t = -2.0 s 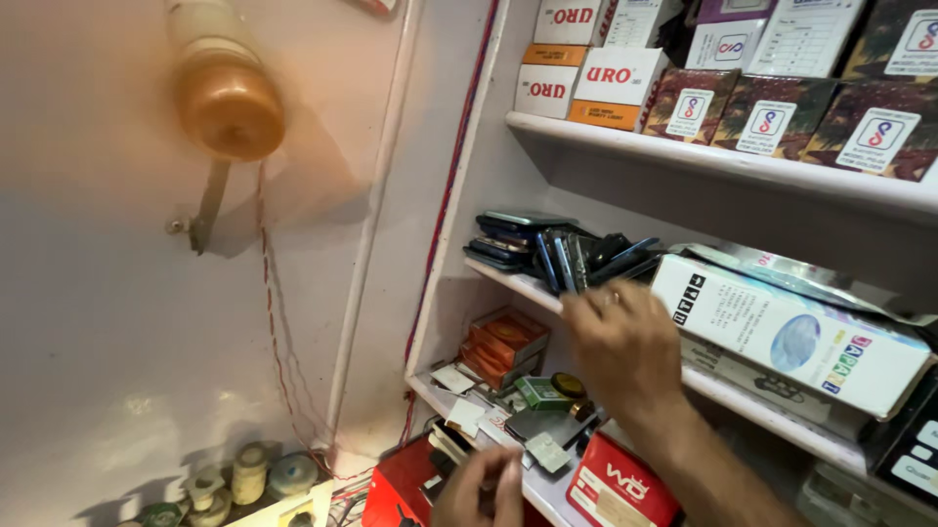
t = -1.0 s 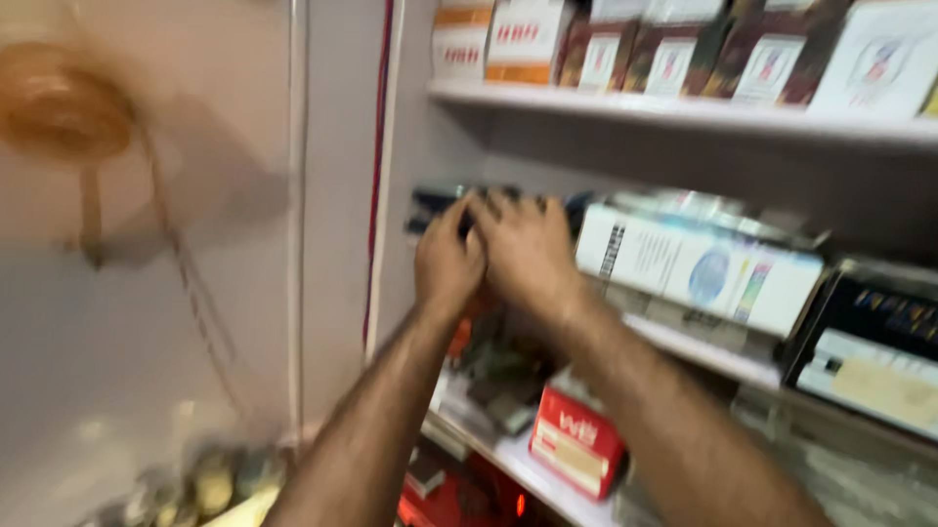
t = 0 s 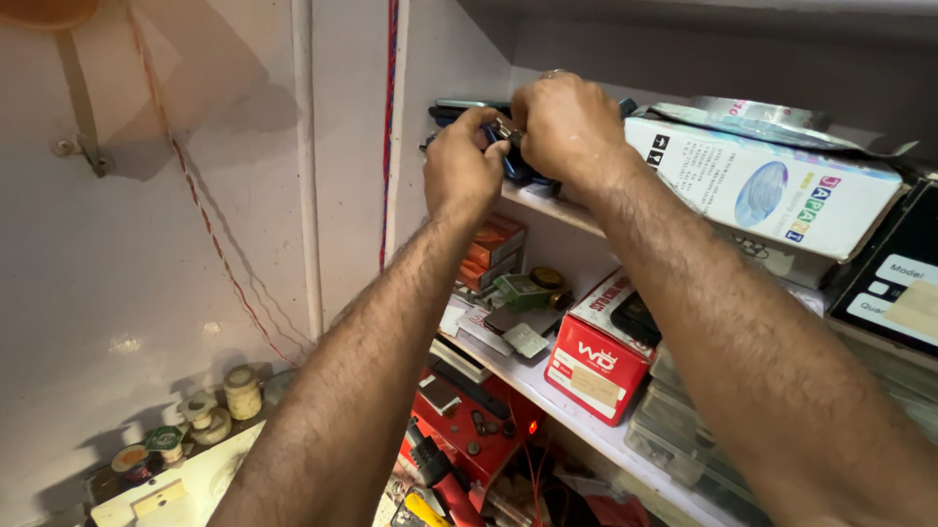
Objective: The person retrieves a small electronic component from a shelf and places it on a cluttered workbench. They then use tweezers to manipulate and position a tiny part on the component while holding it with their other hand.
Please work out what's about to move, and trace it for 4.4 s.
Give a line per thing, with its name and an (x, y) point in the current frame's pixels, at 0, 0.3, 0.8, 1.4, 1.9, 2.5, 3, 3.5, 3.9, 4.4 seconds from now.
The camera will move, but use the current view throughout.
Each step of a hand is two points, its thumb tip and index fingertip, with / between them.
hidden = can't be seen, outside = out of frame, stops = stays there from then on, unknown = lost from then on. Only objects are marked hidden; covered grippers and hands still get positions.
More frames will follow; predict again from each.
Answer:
small phone circuit board: hidden hidden hidden (500, 104) (451, 395) outside outside outside outside outside
bunch of dark phones: (516, 154) (529, 156) (539, 169) (520, 155) (511, 160) (489, 174) hidden hidden hidden hidden
left hand: (506, 145)/(490, 113) (497, 145)/(494, 118) (504, 172)/(517, 125) (490, 97)/(489, 85) (431, 391)/(429, 362) outside outside outside outside outside
right hand: (530, 139)/(521, 119) (545, 130)/(530, 124) (536, 137)/(526, 126) (533, 153)/(524, 120) (503, 163)/(489, 132) outside outside outside outside outside

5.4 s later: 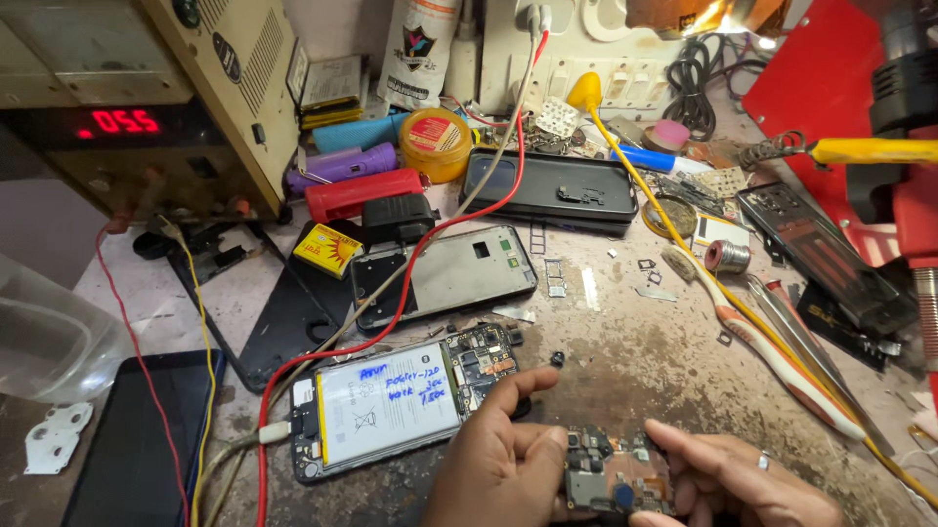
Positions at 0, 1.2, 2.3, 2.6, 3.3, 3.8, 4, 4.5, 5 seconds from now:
small phone circuit board: (616, 474) (619, 485) (606, 485) (595, 484) (628, 446) (628, 452) (626, 450) (626, 458) (625, 460)
opened phone with white labelled battery: (403, 401) (403, 401) (403, 401) (403, 401) (401, 399) (405, 423) stops
left hand: (557, 437)/(549, 383) (589, 479)/(569, 392) (602, 483)/(587, 419) (602, 480)/(572, 423) (428, 491)/(383, 336) (435, 495)/(386, 341) (407, 348)/(419, 334) (435, 335)/(422, 328) (562, 494)/(573, 475)
right hand: (656, 513)/(665, 433) (691, 523)/(650, 455) (666, 523)/(648, 469) (657, 516)/(641, 462) (658, 495)/(668, 423) (667, 491)/(662, 414) (665, 494)/(666, 416) (665, 505)/(662, 425) (664, 507)/(660, 426)

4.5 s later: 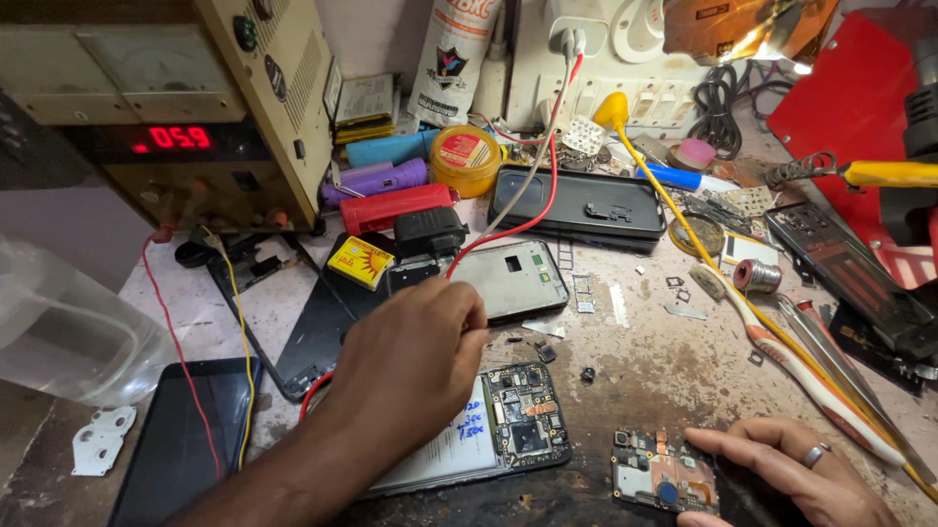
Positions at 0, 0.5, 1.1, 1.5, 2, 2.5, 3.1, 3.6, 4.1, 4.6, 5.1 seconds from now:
small phone circuit board: (664, 471) (665, 472) (668, 504) (642, 505) stops
tiny black camera module: hidden hidden (616, 477) (602, 485) (615, 508) (622, 510) (622, 511) (633, 489) stops
left hand: (481, 340)/(467, 333) (608, 503)/(618, 484) (600, 485)/(615, 455) (587, 488)/(573, 442) (596, 509)/(579, 441) (598, 511)/(589, 440) (601, 511)/(583, 434) (591, 509)/(581, 436) (571, 497)/(569, 437) stops
right hand: (707, 521)/(701, 438) (706, 523)/(700, 439) outside/(718, 468) outside/(716, 458) outside/(637, 499) outside/(640, 504) (632, 526)/(643, 506) (642, 505)/(651, 484) (652, 511)/(654, 484) stops

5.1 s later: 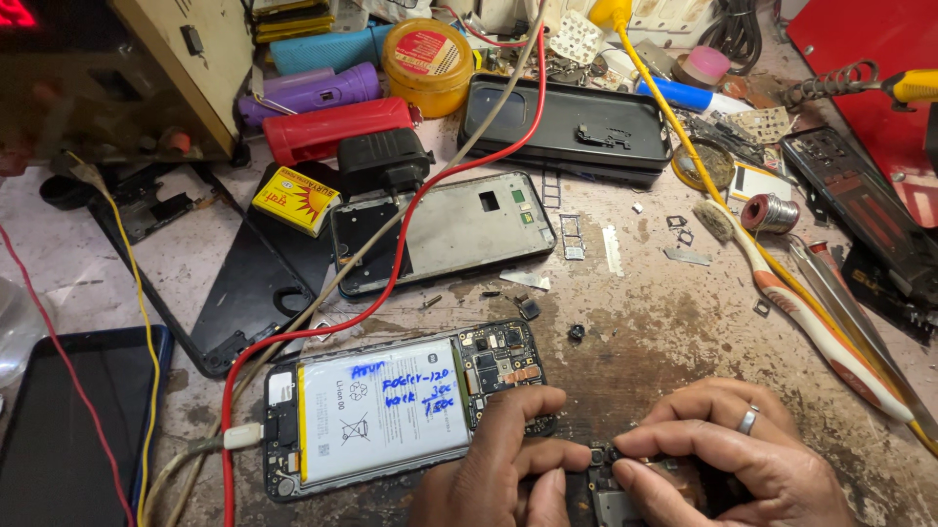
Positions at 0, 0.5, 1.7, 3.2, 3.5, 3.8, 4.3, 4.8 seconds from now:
small phone circuit board: (627, 486) (627, 486) (653, 500) (668, 354) (652, 470) stops
tiny black camera module: (611, 457) hidden (558, 392) stops
left hand: (544, 469)/(547, 403) (553, 484)/(557, 416) outside/(645, 498) outside (642, 502)/(630, 349) outside/(634, 410) (603, 521)/(597, 367) (606, 513)/(589, 397)
right hand: (633, 473)/(638, 447) (687, 447)/(695, 422) outside/(678, 431) (640, 373)/(646, 307) (675, 416)/(666, 372) (922, 347)/(930, 313) (842, 306)/(857, 287) (845, 303)/(848, 282)

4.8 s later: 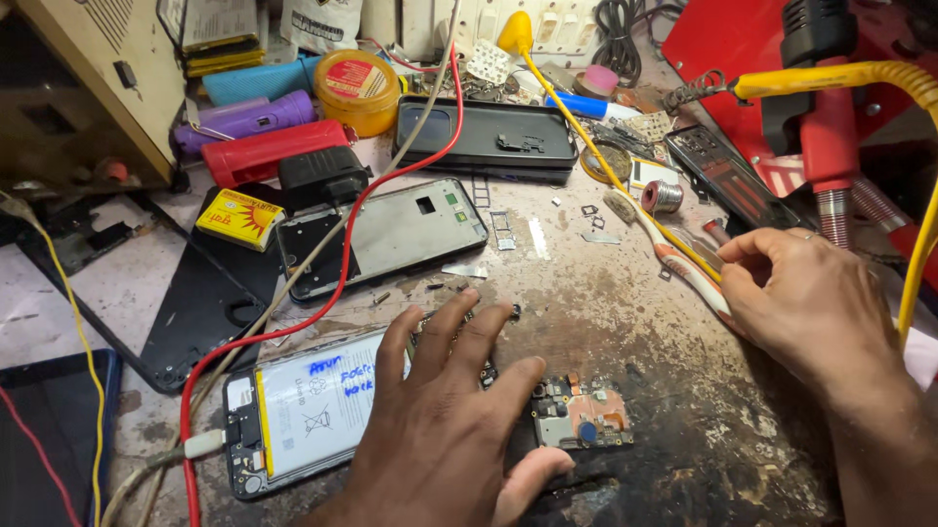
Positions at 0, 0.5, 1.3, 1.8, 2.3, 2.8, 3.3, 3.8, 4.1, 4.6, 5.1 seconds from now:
small phone circuit board: (580, 414) (596, 421) (587, 429) (592, 431) (588, 433) (587, 434) (587, 433) (585, 433) (583, 435) (587, 431) (591, 431)
metal tweezers: (740, 263) (787, 259) (588, 434) (589, 441) (582, 442) (581, 440) (580, 439) (580, 431) (585, 425) (582, 435) (567, 438)
left hand: (558, 467)/(534, 367) (552, 470)/(563, 382) (557, 442)/(547, 410) (545, 416)/(549, 414) (542, 410)/(547, 422) (541, 406)/(545, 425) (542, 408)/(544, 426) (540, 403)/(541, 429) (542, 405)/(543, 430) (542, 401)/(545, 410) (547, 394)/(544, 411)
right hand: (732, 269)/(734, 253) (783, 299)/(789, 284) (625, 512)/(613, 456) (628, 509)/(613, 460) (620, 472)/(603, 455) (605, 440)/(610, 442) (613, 452)/(597, 436) (646, 496)/(602, 447) (653, 490)/(612, 435) (605, 511)/(599, 461) (574, 495)/(582, 467)

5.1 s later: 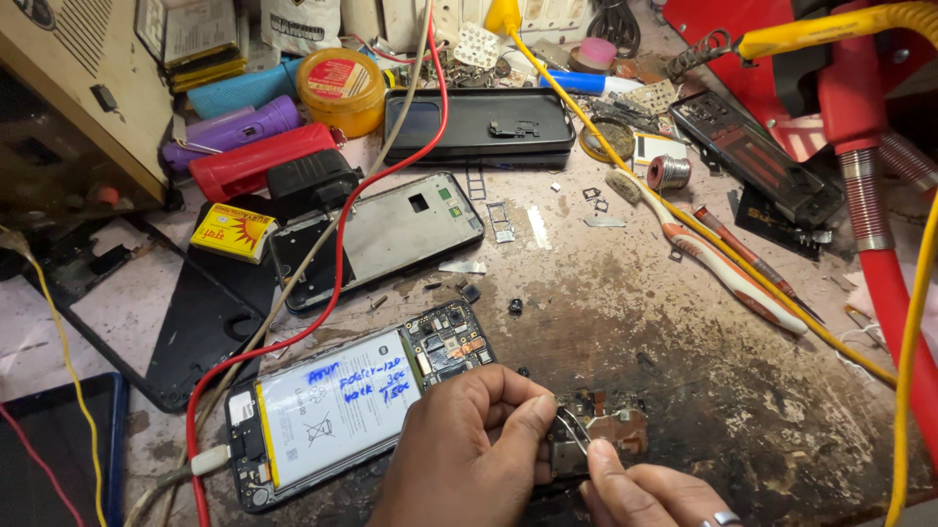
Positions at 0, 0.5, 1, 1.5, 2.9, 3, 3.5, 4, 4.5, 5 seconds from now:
small phone circuit board: (596, 433) (595, 394) (612, 392) (609, 393) (610, 391) (610, 391) (612, 390) (609, 385) (603, 384) (601, 379)
metal tweezers: (579, 435) (584, 396) (591, 398) (589, 401) (601, 402) (601, 402) (605, 404) (604, 397) (683, 378) (664, 356)
left hand: (550, 395)/(549, 411) (554, 372)/(558, 381) (558, 371)/(560, 385) (561, 367)/(562, 386) (566, 371)/(567, 387) (564, 373)/(565, 390) (563, 380)/(568, 393) (563, 372)/(571, 395) (561, 365)/(566, 380) (565, 377)/(560, 372)
right hand: (590, 493)/(596, 464) (610, 438)/(611, 408) (615, 445)/(615, 417) (615, 444)/(613, 421) (692, 492)/(629, 412) (695, 496)/(631, 415) (708, 492)/(633, 411) (707, 490)/(633, 409) (625, 430)/(643, 309) (604, 434)/(607, 288)

